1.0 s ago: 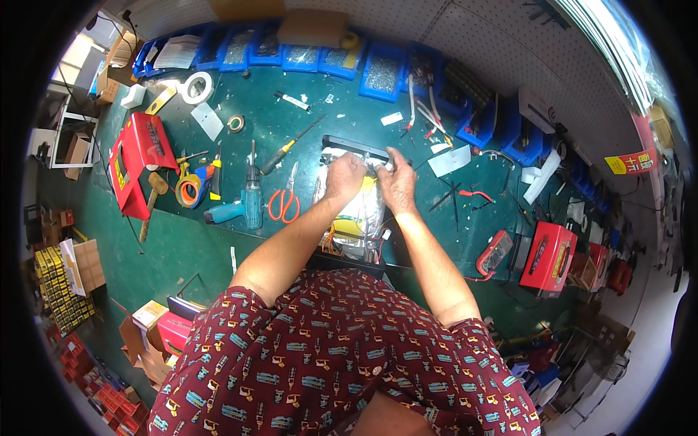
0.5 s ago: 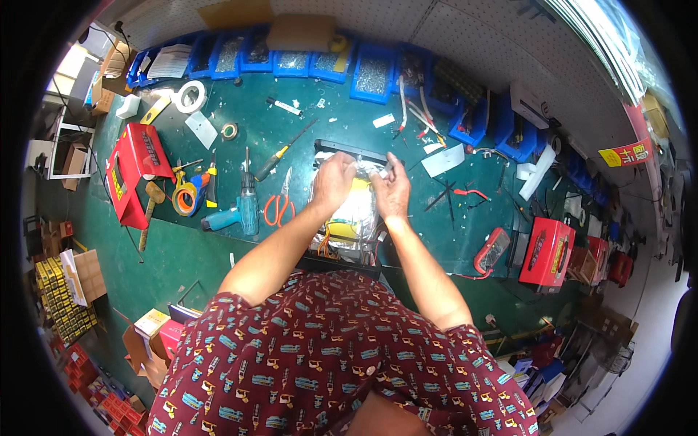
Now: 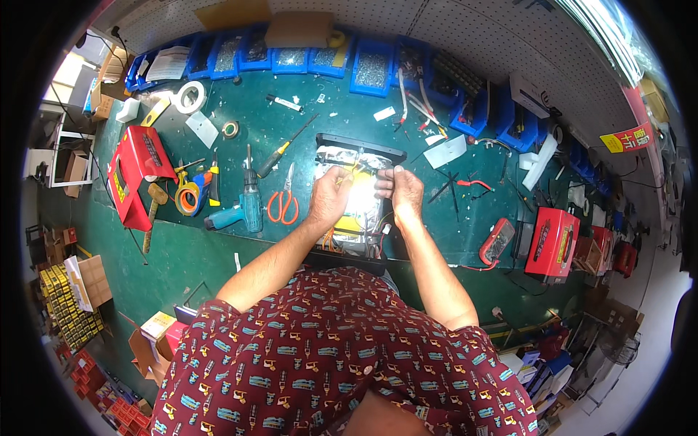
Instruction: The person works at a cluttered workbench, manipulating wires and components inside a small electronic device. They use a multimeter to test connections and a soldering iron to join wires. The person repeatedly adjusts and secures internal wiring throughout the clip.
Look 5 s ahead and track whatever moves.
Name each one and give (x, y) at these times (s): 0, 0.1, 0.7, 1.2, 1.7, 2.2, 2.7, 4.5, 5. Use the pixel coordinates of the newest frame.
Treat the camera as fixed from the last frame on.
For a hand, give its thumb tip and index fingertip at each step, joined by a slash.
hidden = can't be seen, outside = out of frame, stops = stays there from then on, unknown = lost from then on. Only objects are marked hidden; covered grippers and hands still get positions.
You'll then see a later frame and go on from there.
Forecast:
left hand: (352, 179)/(350, 179) (348, 175)/(347, 174) (354, 174)/(353, 174) (360, 174)/(358, 173) (365, 180)/(361, 178) (348, 149)/(351, 135) stops
right hand: (398, 167)/(386, 169) (393, 170)/(388, 166) (389, 178)/(386, 170) (367, 167)/(367, 166) (369, 165)/(368, 165) (370, 160)/(369, 161) (372, 162)/(373, 161) (367, 161)/(364, 165) (367, 158)/(363, 163)

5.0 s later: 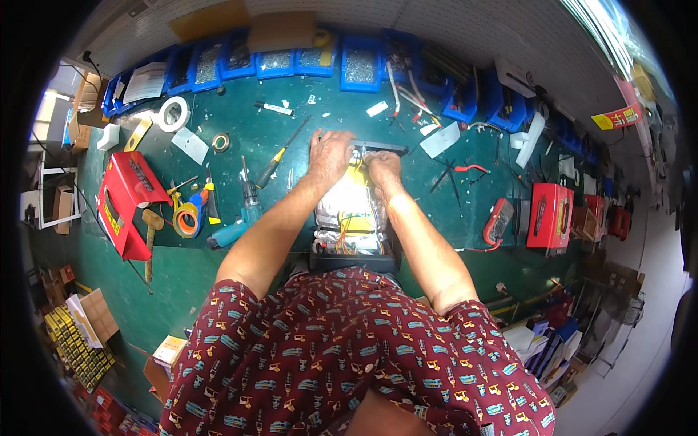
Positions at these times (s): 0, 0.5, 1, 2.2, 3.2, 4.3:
thin black wire: hidden hidden hidden (324, 161) (344, 165) (351, 161)
left hand: (351, 148)/(351, 137) (342, 148)/(347, 134) (334, 159)/(341, 139) (338, 160)/(340, 160) (343, 159)/(342, 159) (352, 159)/(351, 161)
right hand: (365, 154)/(362, 159) (413, 194)/(412, 197) (406, 214)/(405, 212) (352, 220)/(344, 214) (384, 140)/(382, 131) (375, 145)/(374, 138)

